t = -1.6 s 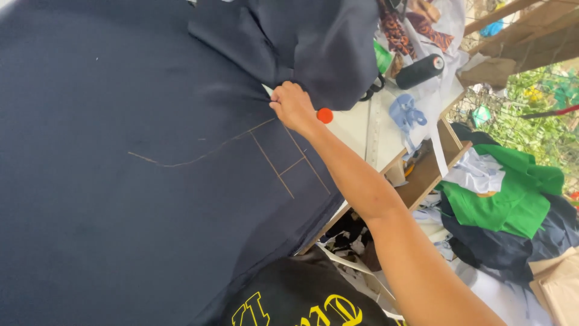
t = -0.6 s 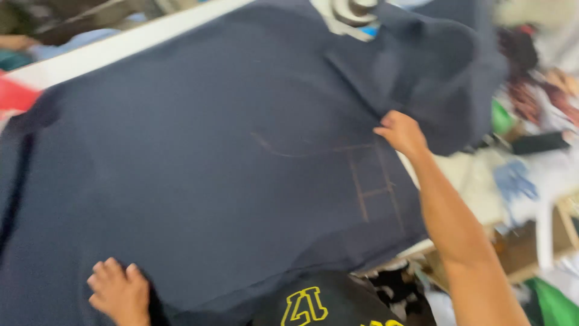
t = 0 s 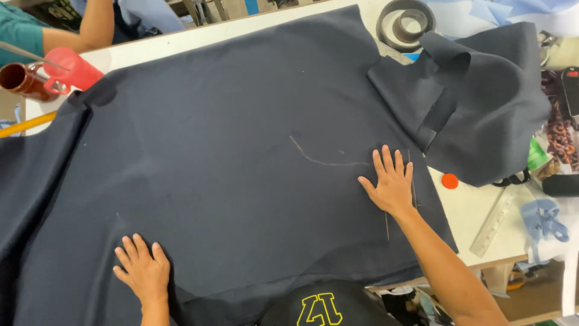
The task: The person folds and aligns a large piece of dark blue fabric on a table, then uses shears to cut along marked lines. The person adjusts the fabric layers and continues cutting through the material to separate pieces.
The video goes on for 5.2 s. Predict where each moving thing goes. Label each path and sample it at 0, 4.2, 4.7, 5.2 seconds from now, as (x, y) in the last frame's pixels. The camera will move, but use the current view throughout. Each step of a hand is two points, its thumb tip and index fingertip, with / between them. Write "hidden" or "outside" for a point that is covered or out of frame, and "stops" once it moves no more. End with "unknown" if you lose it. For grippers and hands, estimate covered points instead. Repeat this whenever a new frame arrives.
large dark blue fabric with chalk marks: (231, 172) (335, 159) (343, 162) (332, 170)
right hand: (361, 177)/(376, 151) (428, 184)/(427, 172) (397, 201)/(407, 182) (395, 201)/(418, 175)

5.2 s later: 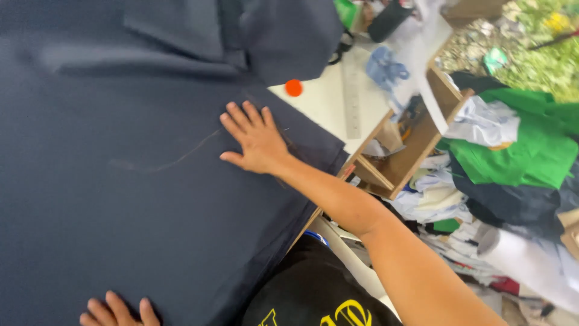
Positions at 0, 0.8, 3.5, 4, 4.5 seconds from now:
large dark blue fabric with chalk marks: (127, 177) (152, 253) (157, 168) (180, 176) (180, 176)
left hand: (146, 301)/(114, 295) outside unknown
right hand: (223, 155)/(223, 116) (240, 141)/(238, 101) (251, 195)/(248, 162) (394, 157)/(401, 143) (400, 133)/(398, 122)

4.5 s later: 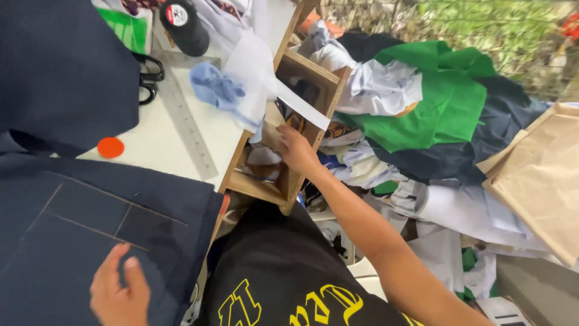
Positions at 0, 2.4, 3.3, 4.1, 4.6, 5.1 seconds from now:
large dark blue fabric with chalk marks: (90, 240) (90, 240) (33, 281) (15, 309) (1, 303) (5, 301)
black-handled shears: (145, 77) (162, 89) (241, 197) (134, 97) (142, 104) (144, 105)
left hand: (125, 264)/(121, 250) outside (11, 152)/(25, 159) (37, 160)/(41, 169) (52, 182)/(62, 190) (60, 194)/(58, 190)
right hand: (280, 146)/(278, 132) (167, 104)/(162, 77) (253, 222)/(247, 207) (147, 117)/(150, 114) (150, 121)/(149, 116) (158, 122)/(162, 120)

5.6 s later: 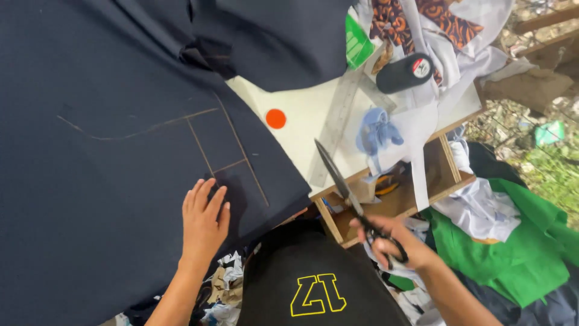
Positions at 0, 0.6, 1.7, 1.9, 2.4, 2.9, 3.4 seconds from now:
large dark blue fabric with chalk marks: (104, 163) (131, 172) (139, 178) (136, 177) (135, 178) (126, 179) (124, 174)
black-handled shears: (356, 206) (314, 277) (303, 292) (297, 272) (293, 260) (289, 244) (286, 229)
left hand: (225, 204)/(225, 189) (250, 223)/(248, 228) (254, 230)/(253, 227) stops
right hand: (376, 244)/(353, 226) (311, 313)/(309, 292) outside/(300, 303) (294, 302)/(294, 275) (288, 287)/(290, 274) (283, 272)/(287, 260) (279, 256)/(283, 249)

